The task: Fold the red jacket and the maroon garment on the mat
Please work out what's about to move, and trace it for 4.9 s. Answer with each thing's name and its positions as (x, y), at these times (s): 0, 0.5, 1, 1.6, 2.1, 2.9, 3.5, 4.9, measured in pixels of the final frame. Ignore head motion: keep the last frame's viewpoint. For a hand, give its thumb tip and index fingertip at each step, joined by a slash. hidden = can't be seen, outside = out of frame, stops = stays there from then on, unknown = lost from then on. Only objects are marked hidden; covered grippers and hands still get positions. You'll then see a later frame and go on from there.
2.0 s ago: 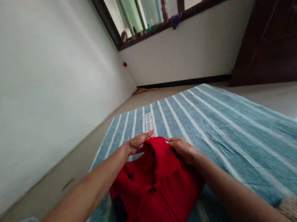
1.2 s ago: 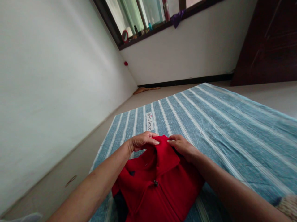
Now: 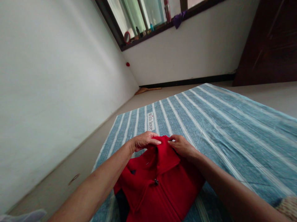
red zip jacket: (158, 181) (158, 181) (158, 181) (148, 165) (145, 159) (156, 174) (158, 177) (160, 181)
left hand: (161, 145)/(162, 143) (160, 143)/(162, 142) (159, 144)/(162, 142) (156, 201)/(166, 192) (153, 187)/(160, 178) (159, 143)/(160, 142) (162, 140)/(161, 141) (163, 143)/(165, 139)
right hand: (167, 143)/(166, 145) (167, 143)/(165, 144) (165, 142)/(165, 145) (163, 192)/(160, 204) (169, 180)/(162, 183) (165, 154)/(160, 147) (165, 144)/(162, 148) (167, 143)/(166, 147)

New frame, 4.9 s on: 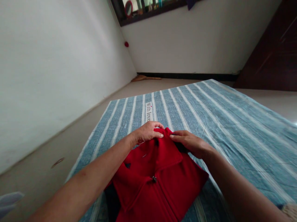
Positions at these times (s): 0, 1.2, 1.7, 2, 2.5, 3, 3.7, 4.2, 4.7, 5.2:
red zip jacket: (157, 178) (157, 181) (156, 187) (157, 191) (159, 191) (156, 193) (156, 192) (157, 194) (159, 198) (158, 196)
left hand: (163, 137)/(165, 132) (159, 136)/(159, 134) (174, 146)/(175, 139) (175, 145)/(176, 139) (174, 144)/(175, 136) (171, 143)/(176, 139) (170, 143)/(175, 137) (176, 150)/(187, 142) (198, 169)/(194, 167) (193, 164)/(191, 160)
right hand: (169, 137)/(166, 142) (175, 153)/(172, 143) (174, 151)/(174, 142) (187, 163)/(181, 149) (200, 171)/(193, 167) (211, 176)/(193, 167) (205, 172)/(196, 166) (203, 171)/(205, 168) (203, 170)/(203, 166) (203, 172)/(203, 170)

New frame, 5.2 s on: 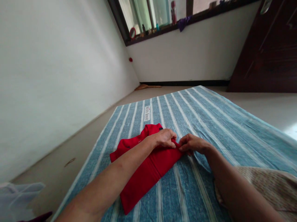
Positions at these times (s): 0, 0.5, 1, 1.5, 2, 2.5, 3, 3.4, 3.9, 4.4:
red zip jacket: (148, 166) (148, 166) (150, 165) (153, 163) (147, 166) (149, 165) (151, 165) (148, 164) (149, 163) (151, 164)
left hand: (174, 147)/(174, 145) (177, 137)/(168, 138) (173, 129)/(168, 131) (171, 125)/(170, 126) (137, 144)/(139, 141) (115, 164)/(115, 157) (118, 161)/(118, 155) (117, 159)/(117, 156) (114, 159)/(116, 157) (114, 163)/(116, 162)
right hand: (180, 151)/(181, 151) (175, 147)/(183, 150) (176, 148)/(184, 149) (174, 146)/(181, 150) (164, 148)/(162, 139) (155, 148)/(157, 135) (154, 148)/(157, 136) (158, 136)/(157, 134) (165, 132)/(167, 133) (167, 136)/(168, 137)

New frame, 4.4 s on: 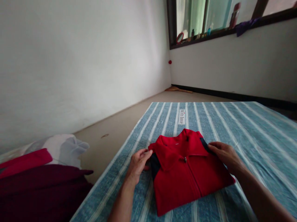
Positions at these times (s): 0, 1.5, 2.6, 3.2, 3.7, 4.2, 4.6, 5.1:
red zip jacket: (186, 168) (182, 159) (182, 155) (181, 158) (183, 161) (181, 156) (199, 140) (261, 116)
left hand: (153, 151)/(151, 150) (153, 144)/(154, 141) (155, 143)/(156, 140) (155, 145)/(156, 141) (153, 146)/(154, 140) (156, 151)/(155, 146) (177, 131)/(177, 127) (228, 102)/(226, 106)
right hand: (208, 146)/(206, 146) (204, 144)/(207, 149) (204, 142)/(212, 151) (204, 143)/(212, 152) (204, 143)/(212, 153) (203, 147)/(212, 155) (225, 131)/(234, 136) (293, 109)/(295, 114)

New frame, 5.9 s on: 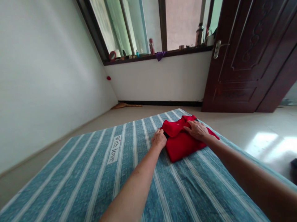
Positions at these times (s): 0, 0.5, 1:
left hand: (163, 135)/(166, 132) (149, 151)/(151, 148) outside
right hand: (185, 126)/(188, 124) (184, 139)/(185, 136) outside

